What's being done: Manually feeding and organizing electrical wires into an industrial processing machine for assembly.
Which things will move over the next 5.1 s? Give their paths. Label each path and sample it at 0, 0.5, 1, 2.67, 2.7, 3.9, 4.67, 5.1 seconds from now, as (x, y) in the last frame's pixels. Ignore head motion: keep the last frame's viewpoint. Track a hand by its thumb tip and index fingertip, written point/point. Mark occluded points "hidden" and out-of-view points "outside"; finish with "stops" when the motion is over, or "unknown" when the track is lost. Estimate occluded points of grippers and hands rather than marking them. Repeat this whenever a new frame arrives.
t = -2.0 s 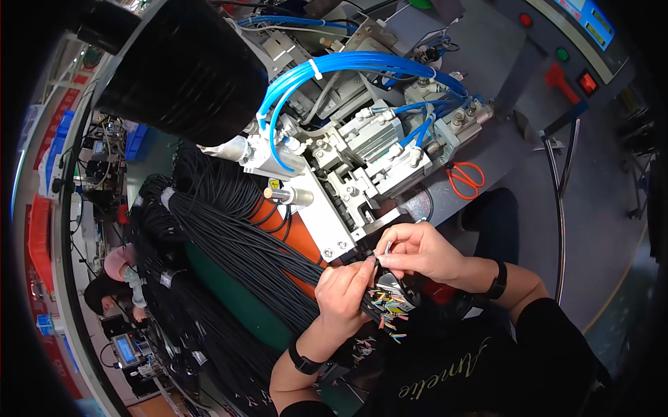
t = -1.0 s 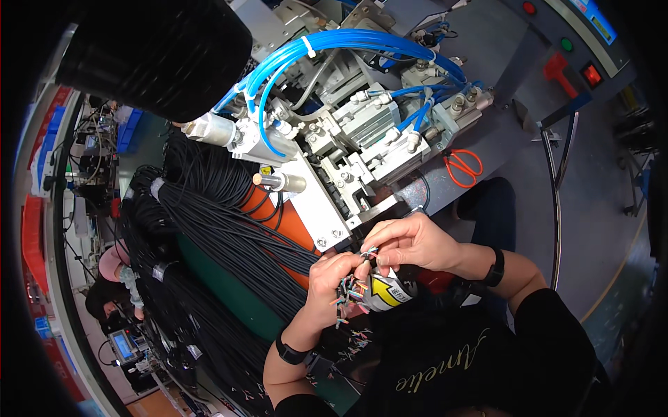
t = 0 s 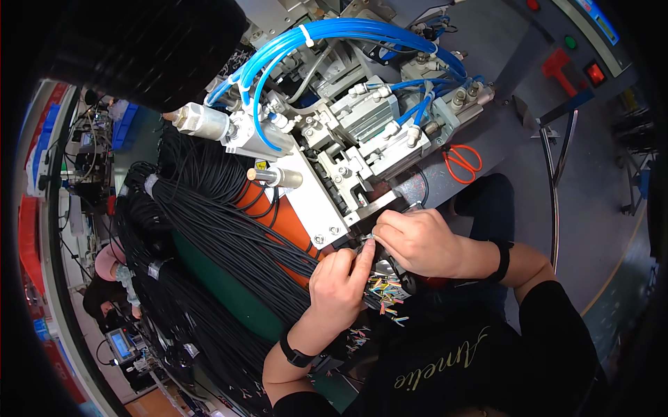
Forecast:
bundle of black cables with colored wire ends: (253, 248) (253, 248) (235, 244) (249, 249) stops
left hand: (366, 275)/(368, 241) (362, 267)/(369, 239) (336, 271)/(333, 248) (367, 269)/(362, 249) (368, 270)/(363, 250) (367, 270)/(362, 261) (370, 276)/(365, 254) (368, 272)/(368, 241)
right hand: (382, 243)/(388, 238) (382, 241)/(385, 238) (381, 239)/(380, 230) (377, 248)/(365, 242) (376, 248)/(364, 242) (376, 250)/(364, 250) (382, 247)/(390, 243) (383, 241)/(387, 238)

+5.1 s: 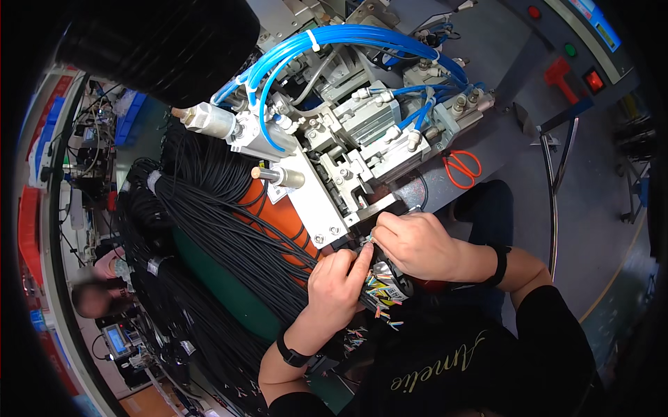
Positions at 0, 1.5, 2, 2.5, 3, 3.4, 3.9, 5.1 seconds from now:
left hand: (366, 274)/(367, 242) (340, 275)/(336, 258) (357, 272)/(353, 255) (368, 282)/(363, 256) (373, 279)/(361, 256) (372, 276)/(363, 260) (357, 273)/(360, 267) (362, 284)/(360, 274)
right hand: (381, 244)/(386, 240) (363, 288)/(353, 275) (366, 259)/(357, 254) (368, 266)/(365, 261) (371, 258)/(355, 247) (377, 254)/(362, 249) (374, 250)/(364, 248) (374, 256)/(373, 255)

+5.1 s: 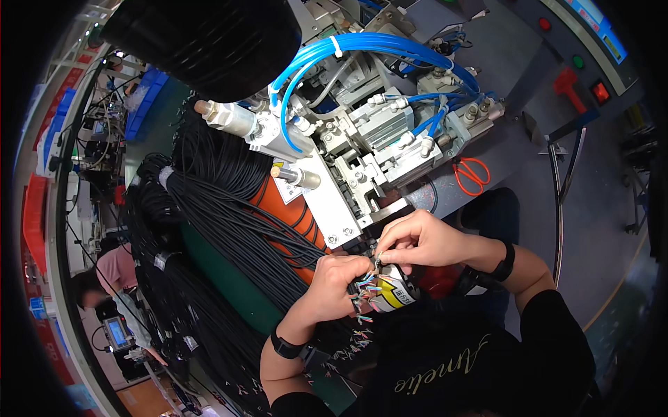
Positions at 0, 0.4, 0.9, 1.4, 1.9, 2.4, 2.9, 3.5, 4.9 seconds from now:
bundle of black cables with colored wire ends: (258, 243) (261, 244) (262, 245) (263, 245) (262, 244) (247, 242) (247, 242) (243, 249) (258, 246)
left hand: (371, 286)/(369, 276) (375, 280)/(376, 251) (371, 281)/(380, 246) (369, 277)/(379, 243) (369, 273)/(379, 241) (347, 276)/(347, 252) (363, 274)/(359, 261) (378, 267)/(372, 247) (379, 278)/(373, 262)
right hand: (384, 259)/(383, 258) (389, 247)/(398, 245) (389, 248)/(395, 244) (391, 247)/(398, 246) (389, 245)/(392, 242) (389, 245)/(384, 236) (395, 252)/(385, 238) (392, 242)/(382, 232) (384, 268)/(372, 250)

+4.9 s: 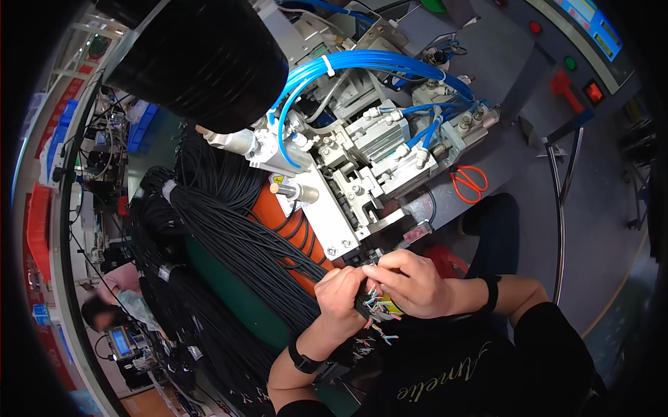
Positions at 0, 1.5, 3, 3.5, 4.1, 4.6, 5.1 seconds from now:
left hand: (379, 286)/(372, 271) (383, 286)/(375, 270) (369, 283)/(378, 253) (368, 285)/(377, 257) (347, 284)/(352, 262) (361, 284)/(357, 275) (367, 271)/(363, 265)
right hand: (383, 276)/(371, 259) (387, 261)/(376, 259) (388, 252)/(391, 246) (384, 255)/(384, 246) (382, 251)/(391, 249) (377, 286)/(363, 275) (380, 257)/(368, 253)

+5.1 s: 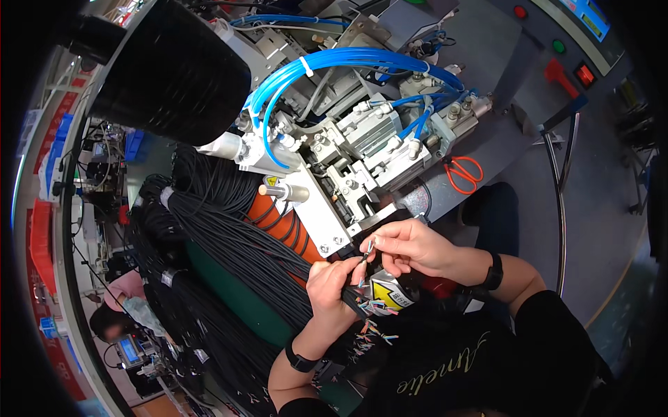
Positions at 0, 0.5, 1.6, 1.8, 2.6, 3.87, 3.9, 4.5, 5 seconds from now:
left hand: (363, 267)/(359, 261) (370, 277)/(364, 267) (362, 291)/(360, 282) (370, 290)/(369, 276) (368, 279)/(375, 248) (364, 269)/(361, 262) (363, 268)/(360, 261) (373, 268)/(366, 267) (373, 268)/(368, 269)
right hand: (375, 253)/(363, 250) (372, 261)/(363, 250) (377, 264)/(374, 260) (378, 261)/(381, 256) (387, 250)/(391, 248) (378, 253)/(366, 244) (379, 252)/(367, 244) (374, 267)/(363, 253) (379, 258)/(367, 257)

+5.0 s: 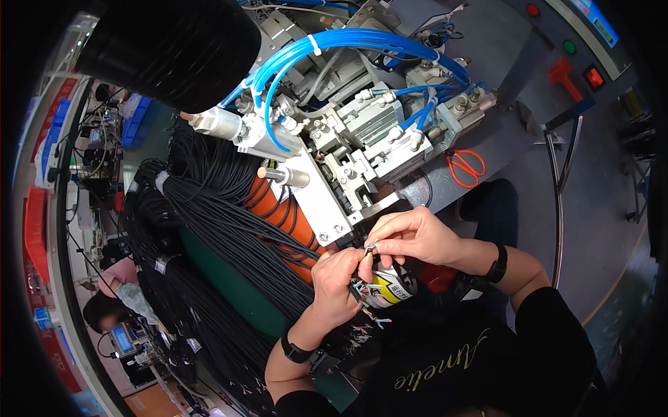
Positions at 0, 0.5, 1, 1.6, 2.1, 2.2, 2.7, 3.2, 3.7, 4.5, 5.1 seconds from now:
bundle of black cables with colored wire ends: (258, 246) (258, 246) (258, 246) (258, 248) (257, 248) (257, 247) (258, 248) (247, 244) (244, 236) (243, 240) (238, 245)
left hand: (371, 259)/(367, 260) (374, 259)/(368, 260) (374, 257)/(366, 257) (376, 261)/(367, 265) (367, 275)/(366, 241) (366, 278)/(367, 241) (365, 272)/(374, 241) (350, 271)/(356, 244) (340, 270)/(340, 257) (344, 269)/(335, 253) (370, 264)/(366, 249)
right hand: (378, 249)/(366, 247) (379, 246)/(370, 246) (379, 243)/(374, 243) (377, 247)/(380, 245) (383, 243)/(391, 239) (383, 243)/(390, 240) (386, 242)/(389, 238) (378, 234)/(384, 231) (491, 373)/(396, 404) (396, 255)/(383, 243) (388, 232)/(376, 231)

